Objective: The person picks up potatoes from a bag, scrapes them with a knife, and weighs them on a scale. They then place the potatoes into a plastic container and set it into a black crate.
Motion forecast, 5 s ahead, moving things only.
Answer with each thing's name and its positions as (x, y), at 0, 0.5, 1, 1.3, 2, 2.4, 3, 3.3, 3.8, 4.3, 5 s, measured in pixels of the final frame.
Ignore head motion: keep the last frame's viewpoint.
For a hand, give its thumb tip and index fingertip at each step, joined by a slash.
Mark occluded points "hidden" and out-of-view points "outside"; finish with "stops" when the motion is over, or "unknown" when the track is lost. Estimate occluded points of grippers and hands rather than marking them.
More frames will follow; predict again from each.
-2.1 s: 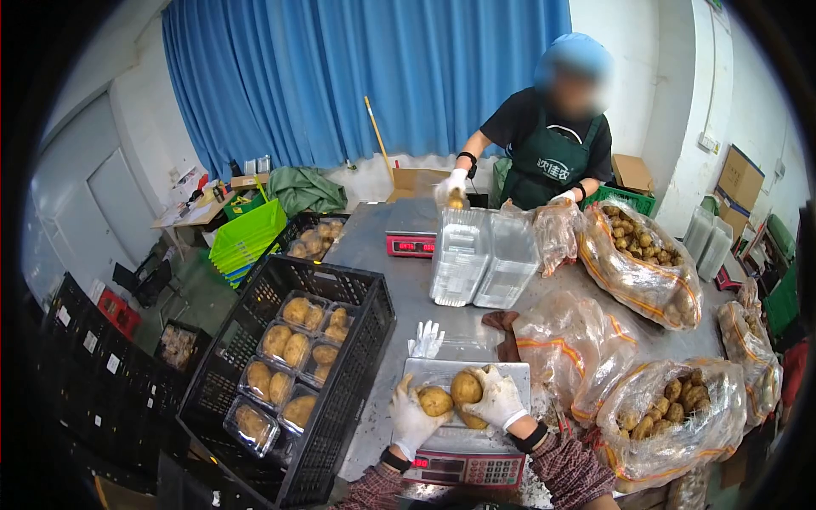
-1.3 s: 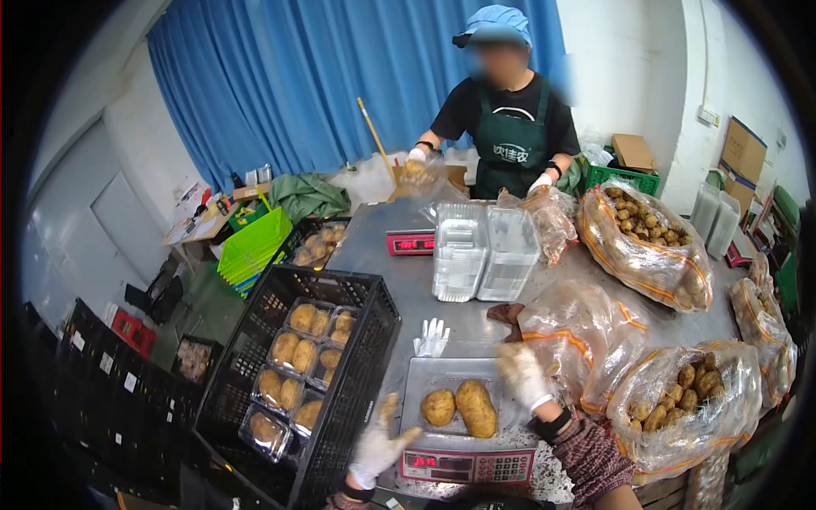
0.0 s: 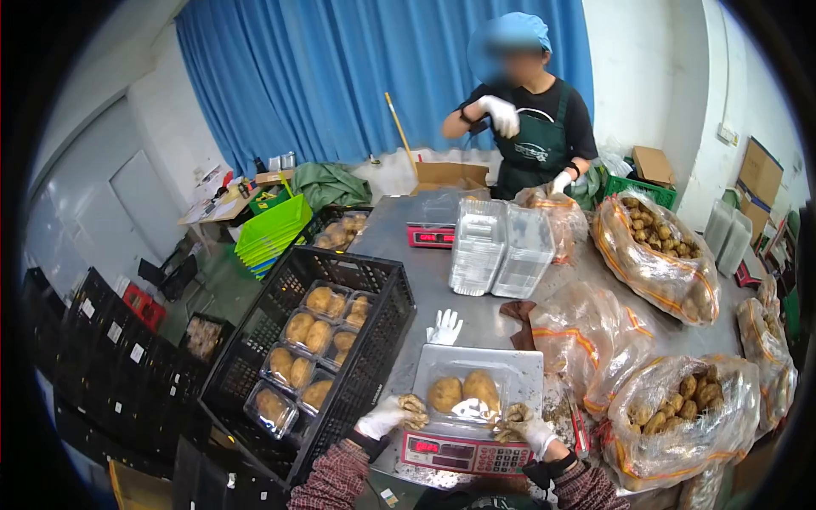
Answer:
clear plastic clamshell container: (464, 395) (418, 371) (267, 406) (276, 416) (307, 410) hidden hidden hidden hidden hidden hidden
round potato: (445, 394) (389, 370) (252, 396) (267, 406) hidden hidden hidden hidden hidden hidden hidden
large long potato: (482, 395) (448, 377) (274, 417) (283, 425) hidden hidden hidden hidden hidden hidden hidden
clear plastic clamshell container: hidden hidden hidden (479, 246) (462, 380) (489, 408) (472, 408) stops
oval potato: hidden hidden hidden hidden hidden hidden hidden (658, 397) (578, 430) (554, 433) (597, 447)
left hand: (421, 415)/(423, 412) (363, 431)/(343, 379) (249, 406)/(265, 403) (264, 413)/(273, 417) (296, 403)/(293, 387) (476, 457)/(481, 420) (552, 450)/(556, 415) (582, 455)/(584, 424) (569, 424)/(584, 420) (569, 447)/(555, 411) (593, 443)/(593, 428)
right hand: (503, 423)/(505, 411) (470, 424)/(476, 397) (493, 261)/(490, 241) (497, 252)/(501, 247) (488, 410)/(487, 404) (575, 436)/(570, 426) (637, 423)/(631, 407) (665, 407)/(661, 374) (626, 428)/(630, 411) (550, 460)/(578, 416) (621, 432)/(615, 423)

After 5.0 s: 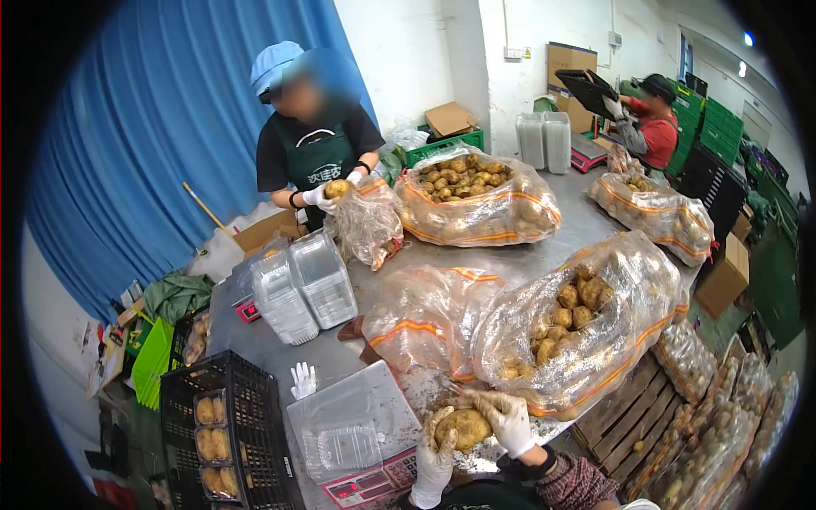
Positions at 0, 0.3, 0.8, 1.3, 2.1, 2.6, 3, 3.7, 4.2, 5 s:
oval potato: (462, 428) (452, 426) (457, 428) (447, 435) (450, 426) (443, 434) (439, 448) (324, 443) (343, 433) (336, 437)
left hand: (449, 429)/(448, 411) (464, 434)/(438, 407) (445, 423)/(447, 410) (427, 421)/(436, 414) (442, 433)/(434, 408) (428, 426)/(436, 417) (414, 427)/(429, 423) (344, 454)/(327, 431) (362, 444)/(332, 424) (484, 439)/(457, 394)
right hand: (477, 403)/(468, 396) (471, 427)/(465, 400) (474, 431)/(466, 406) (458, 456)/(458, 417) (459, 436)/(459, 400) (457, 441)/(445, 416) (448, 446)/(440, 416) (482, 402)/(485, 393) (539, 321)/(533, 312) (516, 393)/(500, 353)

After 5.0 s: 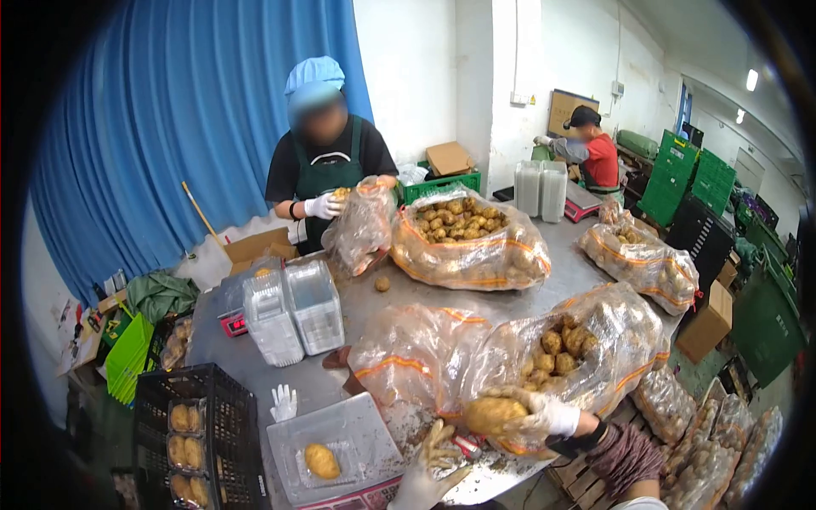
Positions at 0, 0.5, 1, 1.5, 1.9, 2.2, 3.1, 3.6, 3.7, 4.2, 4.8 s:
oval potato: (321, 462) (321, 462) (321, 462) (321, 462) (321, 462) (317, 460) (299, 461) stops
oval potato: (495, 414) (435, 462) (426, 468) (422, 462) (418, 475) (372, 464) (328, 461) stops
empty plastic bag with orange stripes: (416, 353) (416, 353) (416, 353) (416, 353) (416, 353) (416, 353) (427, 339) (432, 293) (433, 295) (430, 324) (430, 324)
left hand: (470, 473)/(446, 430) (423, 463)/(415, 452) (398, 460)/(410, 454) (440, 478)/(410, 445) (408, 467)/(399, 456) (338, 467)/(319, 451) (325, 472)/(291, 451) (327, 471)/(290, 451) (327, 471)/(290, 450) (327, 472)/(290, 449) (373, 487)/(355, 464)
right hand: (503, 431)/(489, 394) (458, 450)/(450, 446) (438, 481)/(442, 449) (438, 487)/(440, 441) (423, 497)/(422, 457) (370, 481)/(365, 448) (397, 343)/(400, 334) (424, 280)/(436, 271) (421, 306)/(430, 306) (398, 393)/(398, 388) (514, 402)/(523, 389)

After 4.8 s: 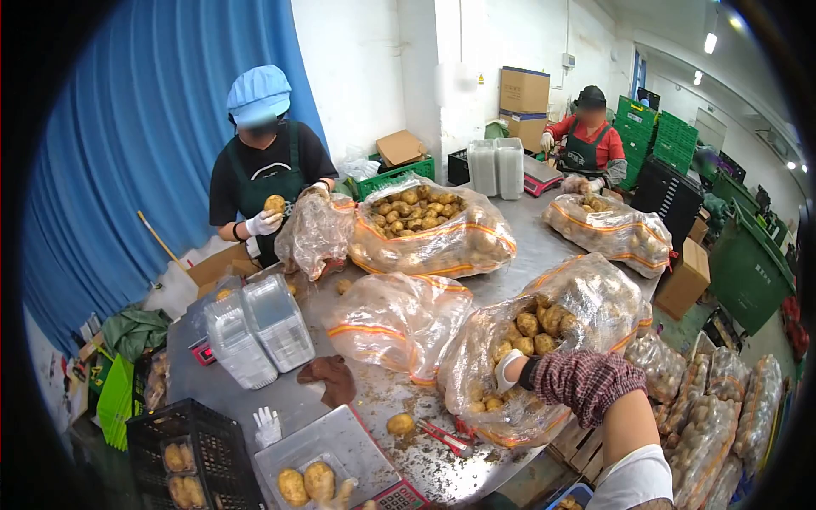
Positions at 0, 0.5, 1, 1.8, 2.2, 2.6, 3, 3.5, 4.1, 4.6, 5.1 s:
oval potato: (293, 487) (293, 487) (293, 487) (293, 487) (293, 487) (293, 487) (293, 487) (293, 487) (285, 481) (276, 487) (275, 493)
oval potato: (320, 481) (320, 481) (320, 481) (320, 481) (320, 481) (320, 481) (320, 481) (320, 481) (304, 479) (294, 480) (294, 484)
long potato: hidden (502, 378) (423, 445) (413, 467) (410, 467) (409, 472) (406, 476) (420, 484) (324, 463) stops
left hand: (367, 505)/(343, 485) (406, 494)/(391, 475) (438, 461)/(393, 432) (376, 461)/(393, 447) (417, 479)/(390, 450) (375, 460)/(384, 454) (370, 471)/(386, 464) (376, 481)/(377, 471) (323, 485)/(292, 466) (317, 493)/(290, 470) (256, 504)/(241, 493)
right hand: (498, 391)/(504, 377) (511, 380)/(497, 354) (440, 466)/(437, 432) (422, 496)/(419, 452) (424, 495)/(423, 446) (414, 499)/(416, 453) (412, 496)/(411, 462) (423, 480)/(402, 474) (320, 484)/(309, 449) (329, 503)/(308, 484) (324, 433)/(318, 416)

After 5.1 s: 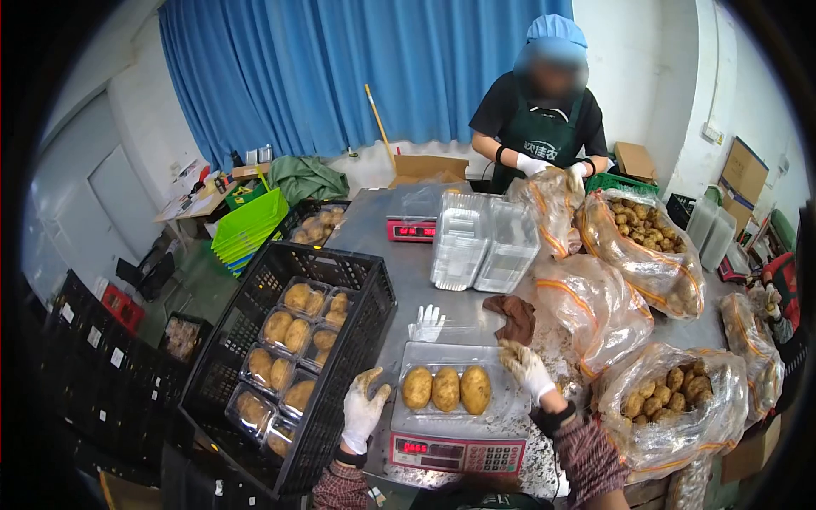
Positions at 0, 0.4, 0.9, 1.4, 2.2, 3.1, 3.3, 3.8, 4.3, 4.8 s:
oval potato: (417, 388) (417, 386) (421, 384) (421, 387) (423, 385) (428, 378) stops
oval potato: (446, 389) (446, 389) (446, 389) (446, 389) (445, 405) (440, 405) (440, 405) (440, 405) (438, 404) (448, 399)
left hand: (387, 388)/(378, 370) (428, 401)/(403, 364) (432, 404)/(411, 371) (423, 406)/(412, 370) (441, 393)/(403, 373) (388, 387)/(389, 377) (387, 391)/(400, 395) (405, 414)/(408, 408) (409, 400)/(403, 375) (430, 380)/(423, 357)
right hand: (501, 361)/(502, 344) (480, 385)/(483, 335) (469, 403)/(472, 366) (475, 394)/(470, 371) (447, 420)/(449, 389) (495, 333)/(490, 332) (506, 362)/(486, 355) (492, 422)/(482, 404) (443, 421)/(451, 390) (447, 399)/(451, 374)

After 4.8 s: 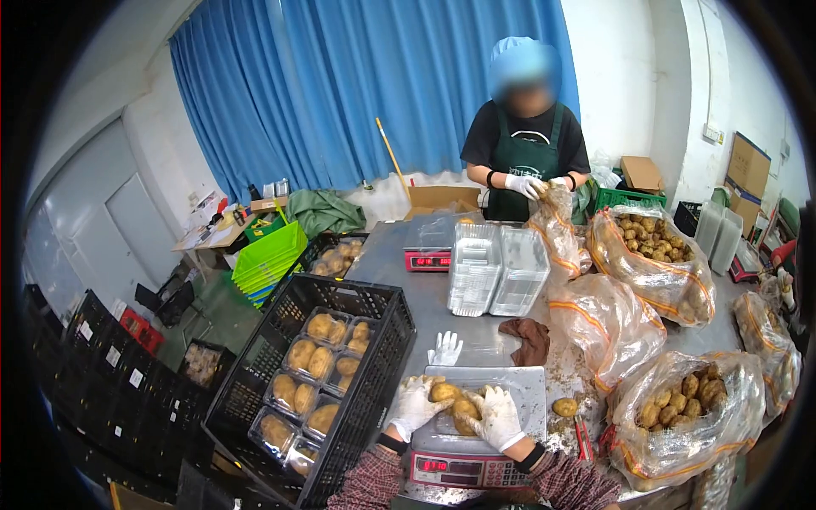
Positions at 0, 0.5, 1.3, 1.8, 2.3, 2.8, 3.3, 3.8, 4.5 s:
oval potato: (444, 394) (446, 396) (449, 399) (449, 399) (447, 400) (452, 412) stops
oval potato: (465, 417) (463, 423) (463, 423) (463, 423) (459, 424) (571, 411) (580, 424) stops
muddy potato: hidden hidden hidden hidden hidden hidden hidden (661, 397) (604, 433)
left hand: (448, 400)/(442, 379) (453, 405)/(434, 377) (426, 426)/(426, 422) (432, 434)/(433, 431) (431, 418)/(440, 391) (459, 424)/(448, 398) (466, 420)/(458, 390) (511, 441)/(517, 410) (604, 454)/(595, 416)
right hand: (464, 417)/(467, 393) (507, 373)/(519, 347) (502, 439)/(499, 423) (512, 424)/(514, 413) (457, 439)/(460, 410) (567, 408)/(582, 398) (645, 433)/(646, 417) (659, 411)/(664, 388) (625, 434)/(614, 412)

